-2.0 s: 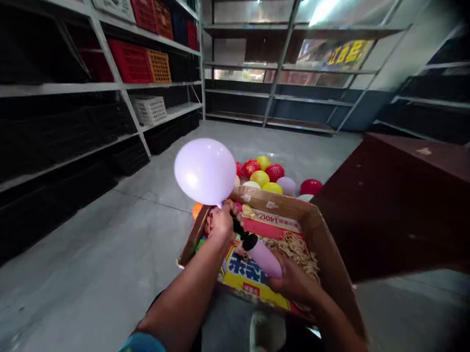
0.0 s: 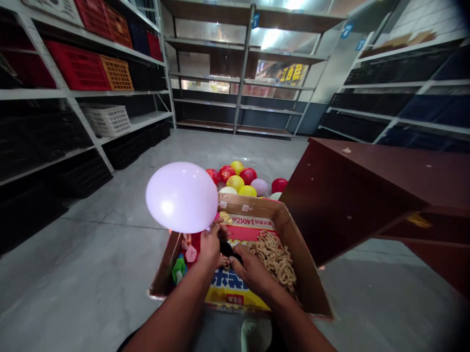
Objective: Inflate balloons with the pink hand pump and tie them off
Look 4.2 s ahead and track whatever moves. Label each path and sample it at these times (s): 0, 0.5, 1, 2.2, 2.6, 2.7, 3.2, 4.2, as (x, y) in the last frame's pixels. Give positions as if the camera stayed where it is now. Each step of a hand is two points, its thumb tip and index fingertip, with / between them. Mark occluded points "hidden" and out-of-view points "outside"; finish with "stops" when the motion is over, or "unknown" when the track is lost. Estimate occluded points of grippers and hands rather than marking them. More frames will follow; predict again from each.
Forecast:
lavender balloon: (182, 198) (200, 186) (266, 209) (236, 201) (220, 186) (221, 188) (238, 197) (250, 209)
pink hand pump: (236, 259) (258, 299) (252, 300) stops
tan tie band: hidden hidden hidden (282, 257) (277, 248) (270, 245) (245, 232) (241, 229)
left hand: (222, 225)/(222, 222) (222, 229)/(226, 228) (248, 259)/(246, 257) (224, 222)/(222, 224) (225, 218)/(226, 221) (230, 220)/(232, 222) (234, 224)/(238, 228) (242, 233)/(241, 241)
right hand: (232, 260)/(229, 260) (234, 299)/(231, 297) (240, 252)/(235, 253) (288, 269)/(282, 270) (279, 257)/(278, 256) (269, 248)/(272, 245) (250, 227)/(254, 226) (239, 212)/(244, 213)

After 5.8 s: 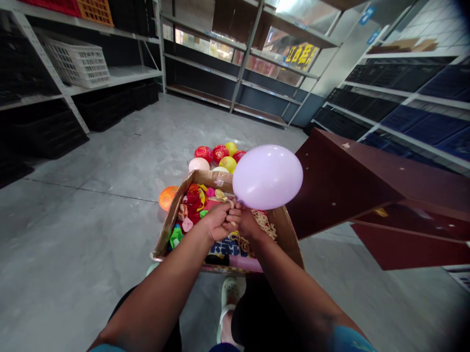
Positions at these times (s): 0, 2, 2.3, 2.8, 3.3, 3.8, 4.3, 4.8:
lavender balloon: (267, 177) (231, 176) (229, 176) (233, 162) (237, 166) (233, 166) stops
tan tie band: (233, 204) (229, 208) (232, 209) (235, 207) (231, 207) (230, 206) (238, 208) (240, 211)
left hand: (239, 206)/(236, 206) (226, 200)/(231, 205) (228, 202)/(232, 207) (236, 200)/(242, 199) (234, 201)/(238, 199) (229, 202)/(231, 204) (240, 202)/(239, 208) (244, 210)/(246, 212)
right hand: (226, 204)/(228, 210) (230, 207)/(231, 206) (233, 208)/(234, 209) (240, 202)/(240, 203) (236, 200)/(237, 200) (231, 202)/(233, 204) (241, 197)/(243, 202) (242, 197)/(242, 200)

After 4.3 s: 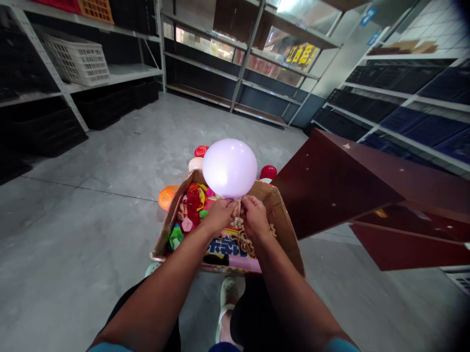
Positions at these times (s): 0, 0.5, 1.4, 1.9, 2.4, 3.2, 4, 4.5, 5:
lavender balloon: (230, 168) (230, 165) (259, 145) (252, 169) hidden hidden hidden hidden hidden
pink hand pump: (242, 262) (242, 262) (242, 262) (242, 262) (242, 262) (242, 262) (245, 234) (241, 231) (240, 229)
pale yellow balloon: hidden hidden (216, 193) (216, 193) (207, 193) (186, 192) (187, 186) (198, 187) (199, 189)
tan tie band: (238, 207) (240, 211) (251, 185) hidden hidden hidden hidden hidden hidden
left hand: (240, 201)/(239, 208) (244, 210)/(246, 212) (243, 226)/(242, 217) (243, 230)/(243, 227) (231, 204)/(232, 211) (201, 187)/(203, 184) (197, 182)/(195, 177) (209, 193)/(207, 181) (217, 196)/(209, 181)
right hand: (241, 197)/(243, 202) (241, 196)/(242, 200) (251, 175)/(253, 176) unknown

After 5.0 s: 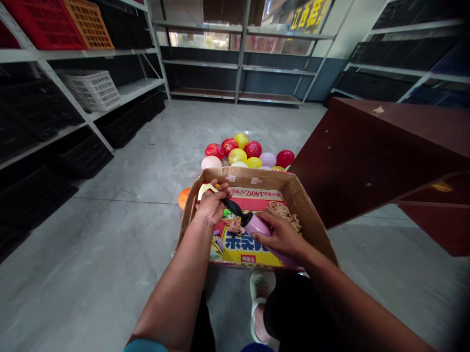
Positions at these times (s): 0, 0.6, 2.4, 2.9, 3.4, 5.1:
pink hand pump: (255, 225) (249, 222) (239, 224) (242, 223) (233, 220) hidden
pale yellow balloon: (206, 190) (207, 192) (186, 178) (185, 181) (203, 179) (187, 169)
left hand: (227, 193)/(217, 180) (218, 178)/(219, 189) (195, 176)/(191, 188) (192, 175)/(190, 188) (205, 175)/(203, 189) (213, 187)/(207, 187)
right hand: (254, 234)/(252, 221) (246, 232)/(245, 217) (255, 248)/(255, 228) (261, 250)/(258, 229) (250, 245)/(252, 226) unknown

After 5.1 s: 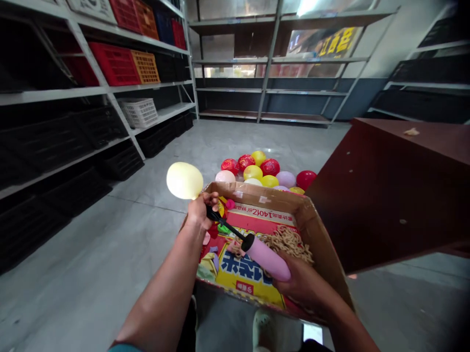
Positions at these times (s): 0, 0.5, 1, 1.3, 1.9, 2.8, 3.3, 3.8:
pink hand pump: hidden (251, 250) (251, 251) (251, 253) (270, 261) (269, 261) (253, 252) (273, 260)
pale yellow balloon: (184, 180) (194, 183) (172, 177) (196, 181) (165, 177) (163, 178) (193, 181) (162, 178)
left hand: (211, 200)/(205, 199) (220, 201)/(211, 204) (202, 196)/(194, 199) (222, 204)/(214, 207) (201, 197)/(193, 199) (200, 199)/(191, 200) (221, 207)/(214, 208) (202, 198)/(194, 200)

